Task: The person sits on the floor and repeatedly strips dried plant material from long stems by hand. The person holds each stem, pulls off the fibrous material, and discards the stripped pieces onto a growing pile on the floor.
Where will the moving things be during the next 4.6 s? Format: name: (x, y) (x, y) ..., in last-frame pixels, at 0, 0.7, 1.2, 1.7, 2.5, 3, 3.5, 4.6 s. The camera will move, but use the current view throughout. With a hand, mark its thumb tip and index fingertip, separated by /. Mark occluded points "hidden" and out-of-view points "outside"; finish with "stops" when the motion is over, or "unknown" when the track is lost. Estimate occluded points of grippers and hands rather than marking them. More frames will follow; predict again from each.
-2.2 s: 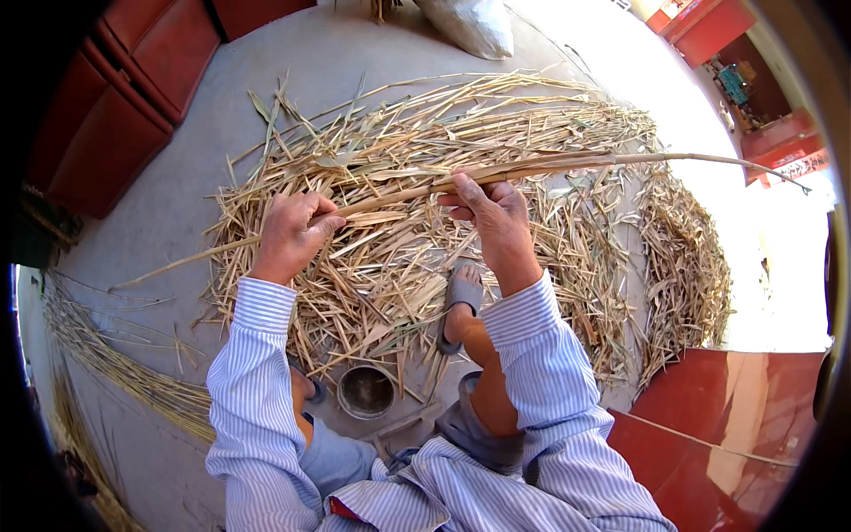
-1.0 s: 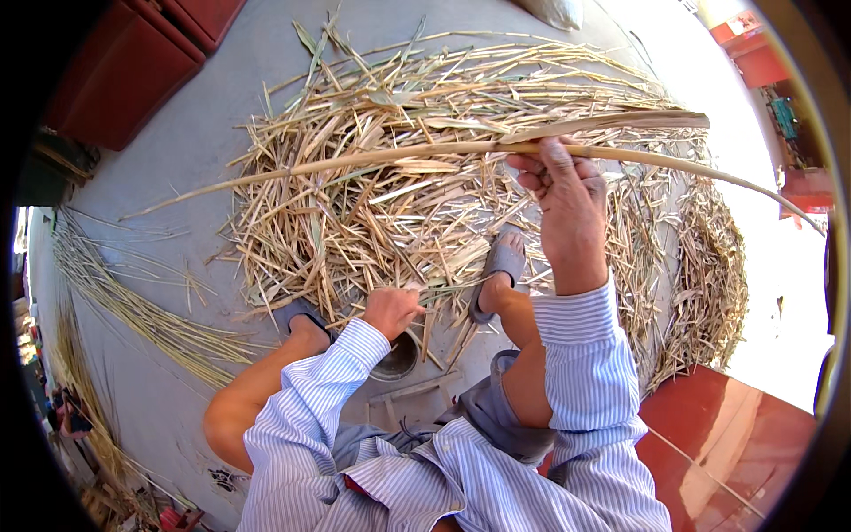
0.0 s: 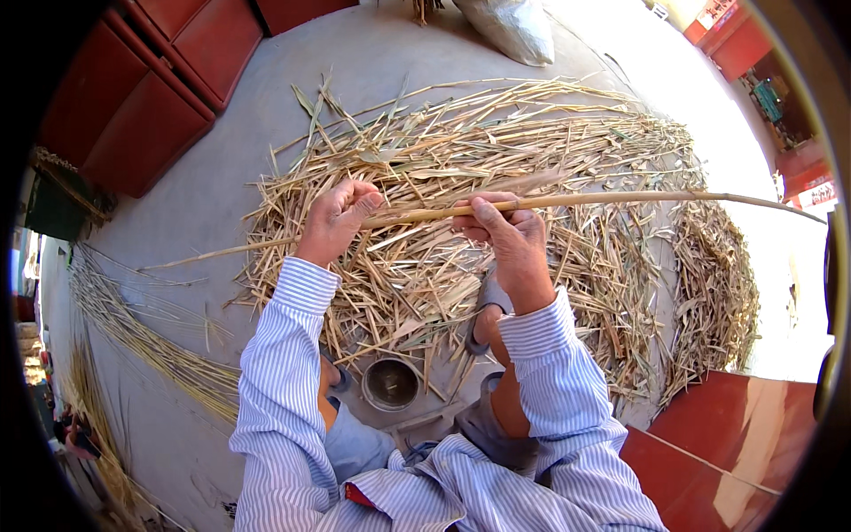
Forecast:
long dried reed stalk: (465, 210) (469, 210) (479, 214) (453, 200) (480, 183) (452, 200) (464, 210) (471, 196)
left hand: (380, 197)/(373, 194) (395, 230)/(389, 219) (269, 161)/(270, 168) (353, 206)/(339, 188) (322, 206)/(312, 196) (417, 209)/(410, 196) (396, 188)/(381, 184) (374, 213)/(363, 201)
right hand: (481, 200)/(473, 198) (511, 197)/(501, 195) (537, 194)/(530, 192) (536, 176)/(529, 186) (530, 172)/(522, 171) (479, 188)/(467, 187) (482, 194)/(471, 192) (511, 181)/(505, 183)

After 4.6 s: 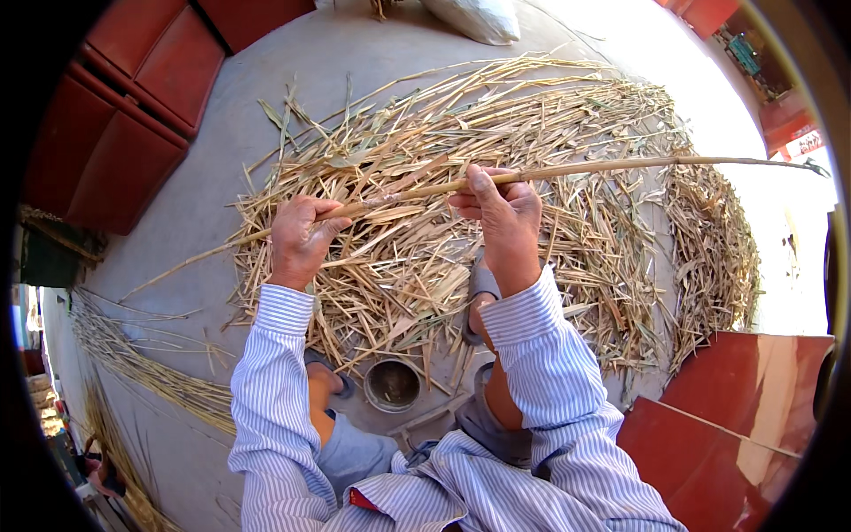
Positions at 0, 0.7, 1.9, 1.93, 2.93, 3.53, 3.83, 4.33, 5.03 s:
long dried reed stalk: (439, 189) (454, 177) (346, 252) (344, 253) (417, 202) (403, 203) (388, 208) (385, 204) (384, 199)
left hand: (344, 219)/(331, 209) (243, 196)/(238, 198) (400, 242)/(376, 242) (395, 243)/(371, 242) (380, 223)/(368, 206) (267, 191)/(260, 185) (345, 228)/(337, 216) (332, 213)/(309, 196) (348, 223)/(338, 198)
right hand: (476, 168)/(473, 170) (490, 153)/(486, 161) (580, 150)/(570, 148) (582, 150)/(572, 147) (487, 175)/(478, 176) (500, 169)/(496, 170) (501, 175)/(495, 169) (503, 175)/(499, 168) (464, 176)/(461, 178)

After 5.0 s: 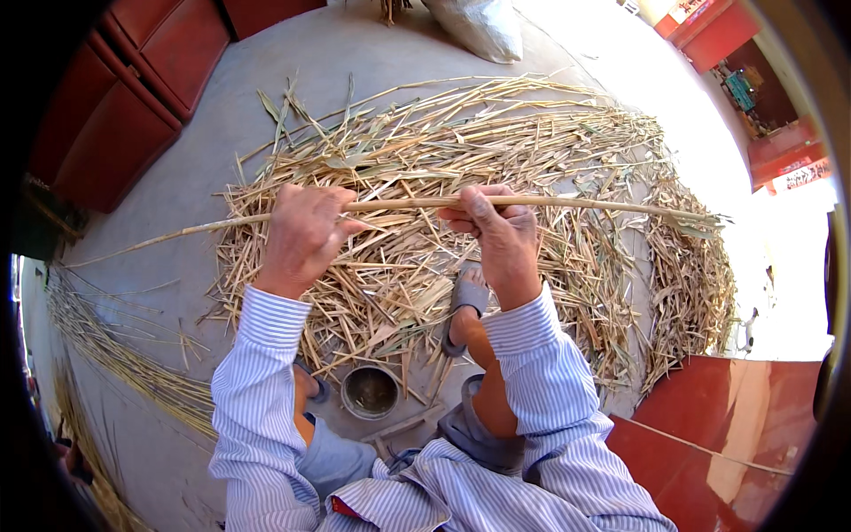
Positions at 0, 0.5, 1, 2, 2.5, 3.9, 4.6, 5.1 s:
long dried reed stalk: (392, 203) (394, 207) (374, 207) (371, 199) (418, 207) (366, 219) (342, 222) (337, 218)
left hand: (352, 224)/(346, 197) (384, 215)/(373, 202) (255, 173)/(237, 162) (268, 224)/(259, 217) (379, 216)/(368, 204) (211, 167)/(214, 169) (333, 213)/(327, 214) (312, 213)/(296, 197)
right hand: (475, 190)/(470, 191) (476, 199)/(470, 194) (489, 186)/(483, 187) (514, 182)/(505, 183) (457, 199)/(451, 197) (472, 194)/(473, 199) (486, 195)/(485, 194) (500, 195)/(500, 190)

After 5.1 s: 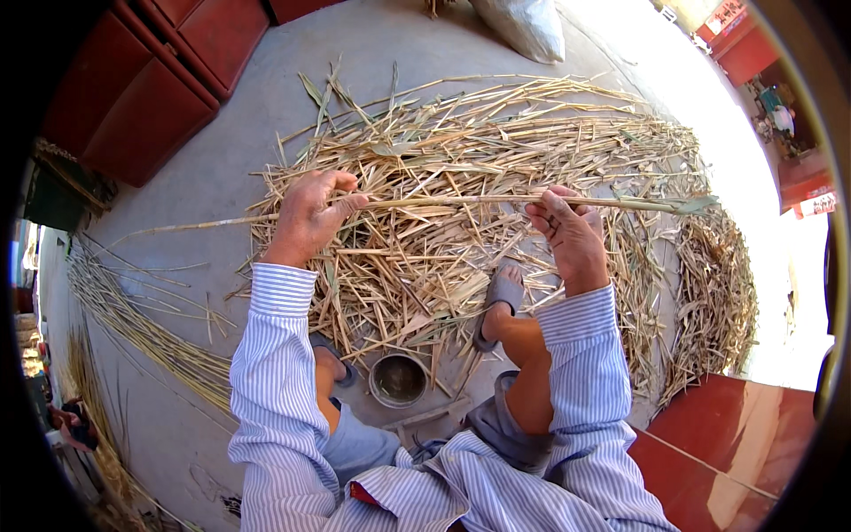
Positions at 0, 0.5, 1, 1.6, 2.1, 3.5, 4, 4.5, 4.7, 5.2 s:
long dried reed stalk: (386, 203) (392, 205) (400, 195) (406, 196) (434, 185) (371, 202) (383, 193) (390, 202) (395, 201) (402, 187)
left hand: (362, 196)/(345, 179) (385, 215)/(377, 203) (311, 166)/(306, 164) (348, 192)/(344, 191) (414, 195)/(400, 185) (332, 160)/(316, 148) (358, 204)/(342, 200) (441, 211)/(430, 195) (458, 206)/(449, 191) (403, 149)/(396, 158)
right hand: (549, 193)/(548, 189) (548, 196)/(550, 184) (541, 198)/(546, 186) (547, 193)/(548, 184) (524, 195)/(518, 175) (565, 182)/(559, 184) (577, 179)/(567, 184) (548, 182)/(531, 179) (548, 185)/(528, 178) (554, 187)/(538, 183)

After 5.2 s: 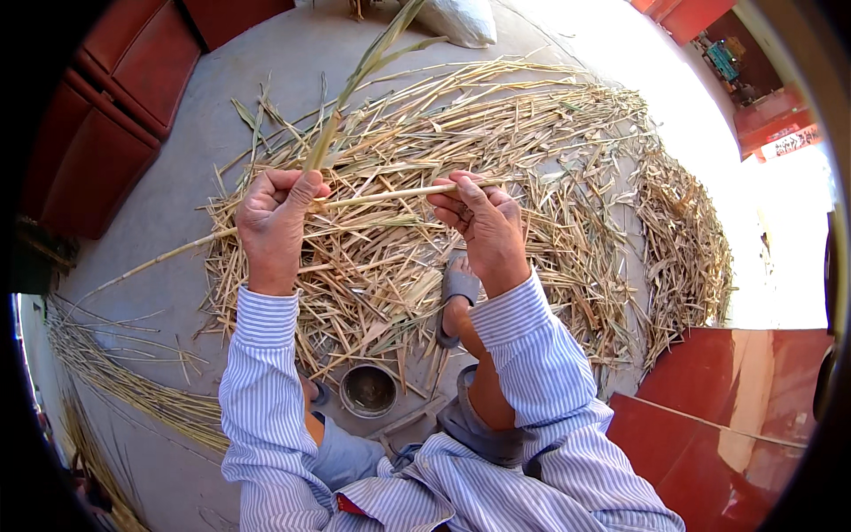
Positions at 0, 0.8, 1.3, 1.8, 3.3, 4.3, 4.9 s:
long dried reed stalk: (312, 206) (286, 232) (294, 230) (297, 221) (327, 225) (311, 214) (325, 216)
left hand: (304, 169)/(302, 178) (335, 229)/(321, 210) (339, 223)/(327, 217) (317, 212)/(302, 204) (354, 222)/(329, 223) (333, 212)/(308, 217) (341, 216)/(314, 218)
right hand: (473, 175)/(458, 173) (483, 176)/(474, 172) (481, 175)/(471, 174) (482, 172)/(473, 171) (423, 200)/(418, 190) (474, 184)/(463, 176) (441, 219)/(448, 225)

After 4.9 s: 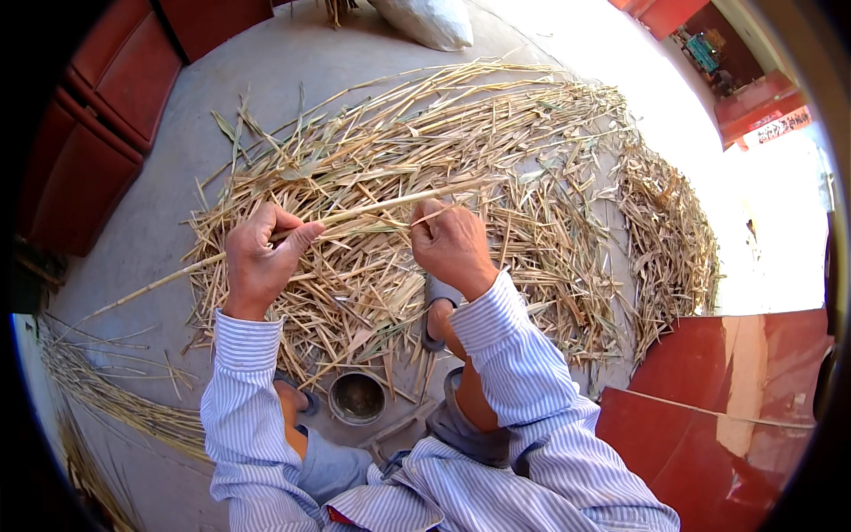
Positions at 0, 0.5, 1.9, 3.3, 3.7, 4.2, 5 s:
long dried reed stalk: (303, 227) (290, 233) (260, 247) (121, 415) (142, 440) hidden hidden
left hand: (317, 227)/(292, 230) (320, 235)/(300, 231) (313, 235)/(298, 234) (188, 419)/(187, 413) (191, 476)/(188, 473) (174, 360)/(168, 351) (263, 374)/(254, 358)
right hand: (417, 226)/(424, 231) (468, 172)/(451, 174) (417, 195)/(411, 194) (351, 251)/(346, 254) (316, 299)/(319, 284) (382, 332)/(384, 326) (335, 376)/(339, 379)

